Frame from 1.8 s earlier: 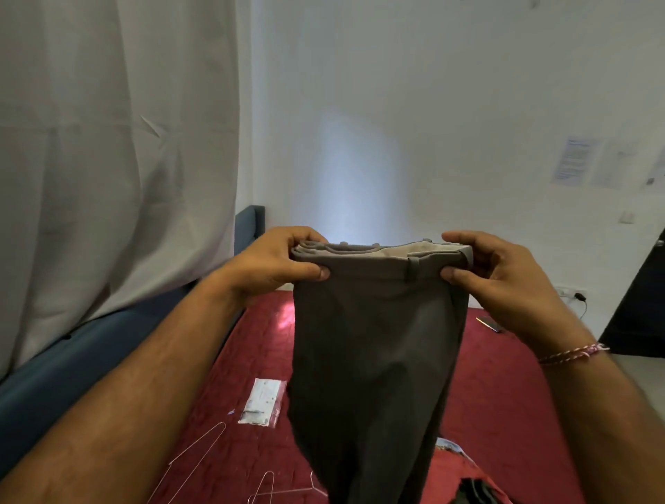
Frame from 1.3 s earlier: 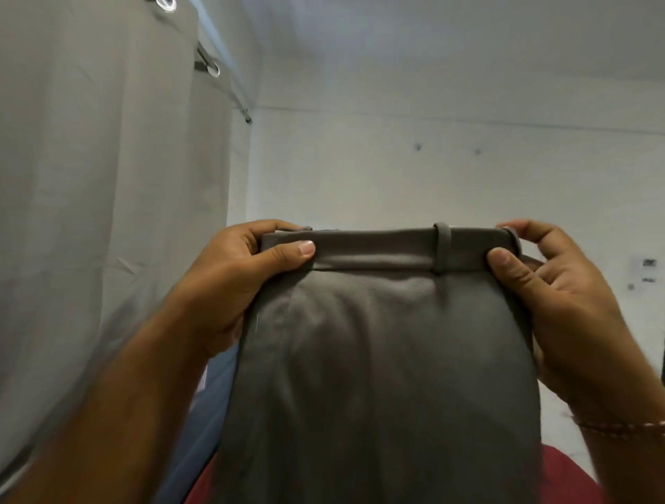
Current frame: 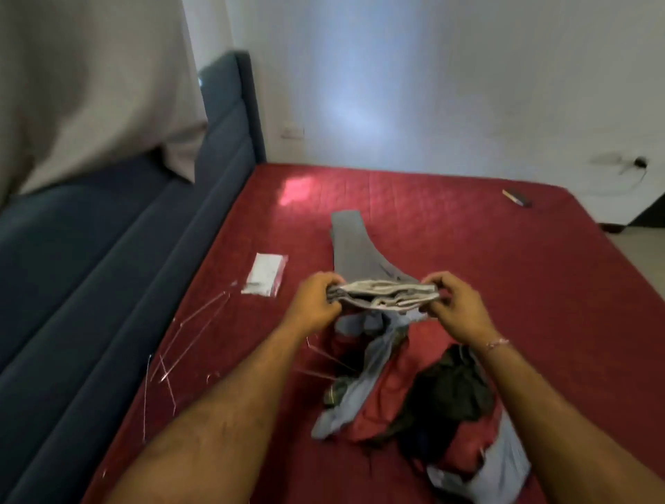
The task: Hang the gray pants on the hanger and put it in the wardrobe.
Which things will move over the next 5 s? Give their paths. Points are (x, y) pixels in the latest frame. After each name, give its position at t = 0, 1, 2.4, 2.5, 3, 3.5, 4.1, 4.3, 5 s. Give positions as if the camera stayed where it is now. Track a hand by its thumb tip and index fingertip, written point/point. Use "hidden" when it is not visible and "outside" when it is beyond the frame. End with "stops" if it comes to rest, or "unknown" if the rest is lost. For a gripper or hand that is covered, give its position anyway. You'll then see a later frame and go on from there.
gray pants: (366, 268) (363, 364) (363, 364) (363, 364) (363, 364) (363, 364) (363, 364) (366, 386) (367, 390)
wire hanger: hidden (231, 446) (233, 454) (246, 474) (371, 500) outside (396, 501) (396, 498) (391, 497)
left hand: (333, 311)/(343, 293) outside/(287, 478) (211, 490)/(216, 418) outside/(233, 421) outside/(329, 503) outside outside outside outside
right hand: (429, 306)/(424, 292) outside/(314, 484) (282, 459)/(276, 466) (304, 475)/(300, 482) (430, 497)/(429, 491) (402, 503)/(426, 494) (420, 495)/(427, 488) (407, 496)/(419, 492) (384, 489)/(389, 488)

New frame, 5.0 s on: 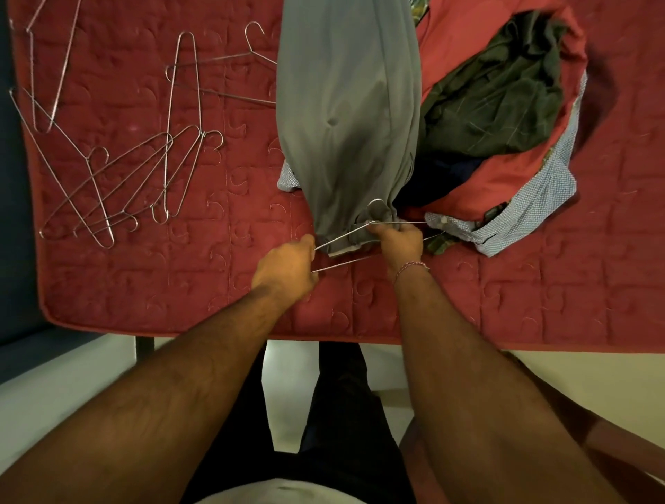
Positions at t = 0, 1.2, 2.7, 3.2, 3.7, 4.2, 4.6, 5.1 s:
gray pants: (350, 109) (303, 54) outside outside outside outside outside outside
wire hanger: (368, 240) (264, 73) hidden hidden hidden hidden hidden hidden
left hand: (315, 271)/(308, 257) (208, 147)/(197, 130) unknown
right hand: (365, 229)/(371, 227) (378, 196)/(374, 185) unknown

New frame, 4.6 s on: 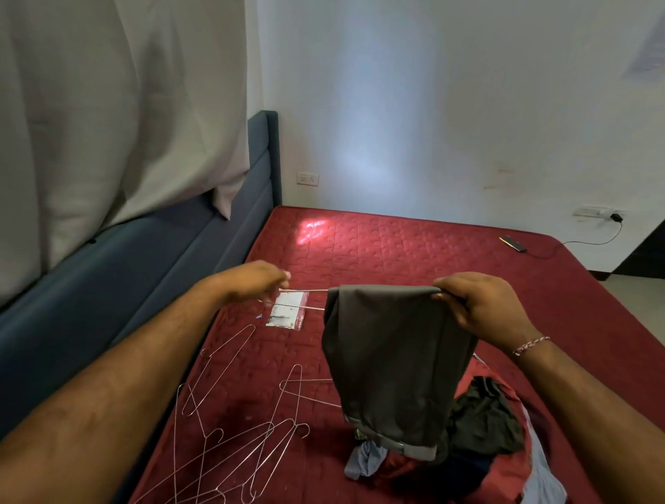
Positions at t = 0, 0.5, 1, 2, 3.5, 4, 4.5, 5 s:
gray pants: (393, 364) (379, 371) (372, 355) (310, 356) hidden hidden hidden hidden
wire hanger: (359, 291) (407, 277) (390, 264) (311, 278) hidden hidden hidden hidden
left hand: (290, 275)/(288, 293) (339, 261)/(332, 283) (327, 257)/(314, 267) (266, 315)/(260, 288) unknown
right hand: (439, 291)/(435, 284) (419, 314)/(424, 311) (419, 297)/(421, 294) (359, 329)/(343, 324) unknown

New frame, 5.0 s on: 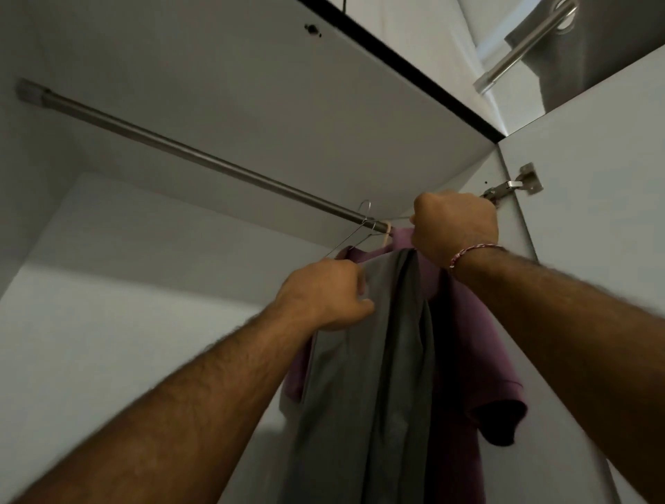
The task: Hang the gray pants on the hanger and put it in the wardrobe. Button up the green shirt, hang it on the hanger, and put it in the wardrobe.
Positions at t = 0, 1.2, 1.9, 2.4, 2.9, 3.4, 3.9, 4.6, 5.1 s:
gray pants: (364, 385) (348, 367) (355, 396) hidden hidden hidden hidden hidden hidden
wire hanger: (366, 235) (334, 257) (369, 262) hidden hidden hidden hidden hidden hidden
left hand: (370, 300)/(361, 291) (322, 311)/(311, 313) (425, 354)/(432, 294) unknown
right hand: (417, 217)/(430, 225) (388, 231)/(399, 236) (490, 320)/(480, 277) unknown

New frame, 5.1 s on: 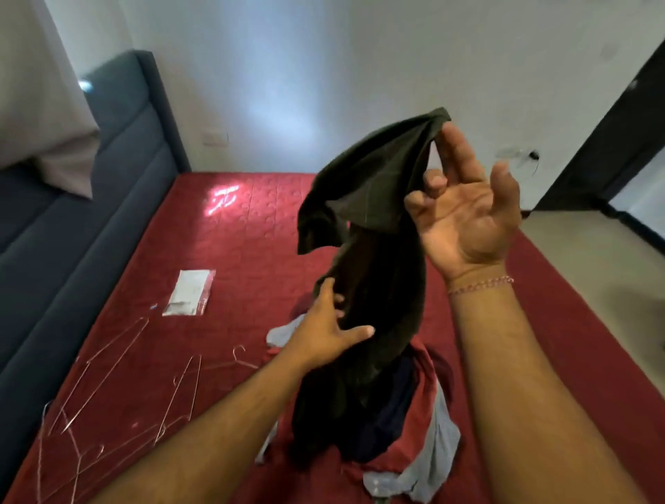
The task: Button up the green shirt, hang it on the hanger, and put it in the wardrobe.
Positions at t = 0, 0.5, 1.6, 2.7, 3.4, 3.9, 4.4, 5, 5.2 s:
dark green shirt: (369, 275) (351, 259) (257, 337) (166, 360) (188, 352) (244, 344) (197, 322) (175, 312) (166, 392)
left hand: (370, 334)/(332, 278) (328, 143)/(330, 147) (134, 241)/(129, 240) outside (11, 307)/(58, 294) (3, 319)/(36, 294) outside unknown
right hand: (485, 154)/(436, 135) (346, 279)/(379, 226) (179, 265)/(164, 286) outside (12, 243)/outside (186, 203)/(164, 208) (213, 216)/(191, 197) unknown

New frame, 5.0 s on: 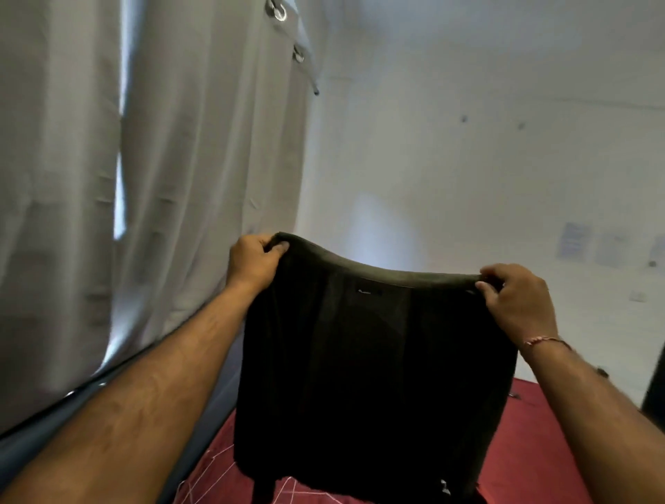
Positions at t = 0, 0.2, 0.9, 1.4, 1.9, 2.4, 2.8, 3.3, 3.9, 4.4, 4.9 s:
dark green shirt: (369, 379) (385, 417) outside outside outside outside outside outside outside outside outside
left hand: (285, 243)/(282, 250) (282, 246)/(281, 255) (261, 420)/(257, 432) outside outside outside outside outside outside outside outside
right hand: (481, 286)/(483, 271) (516, 307)/(515, 297) (428, 501)/(434, 500) outside outside outside outside outside outside outside outside

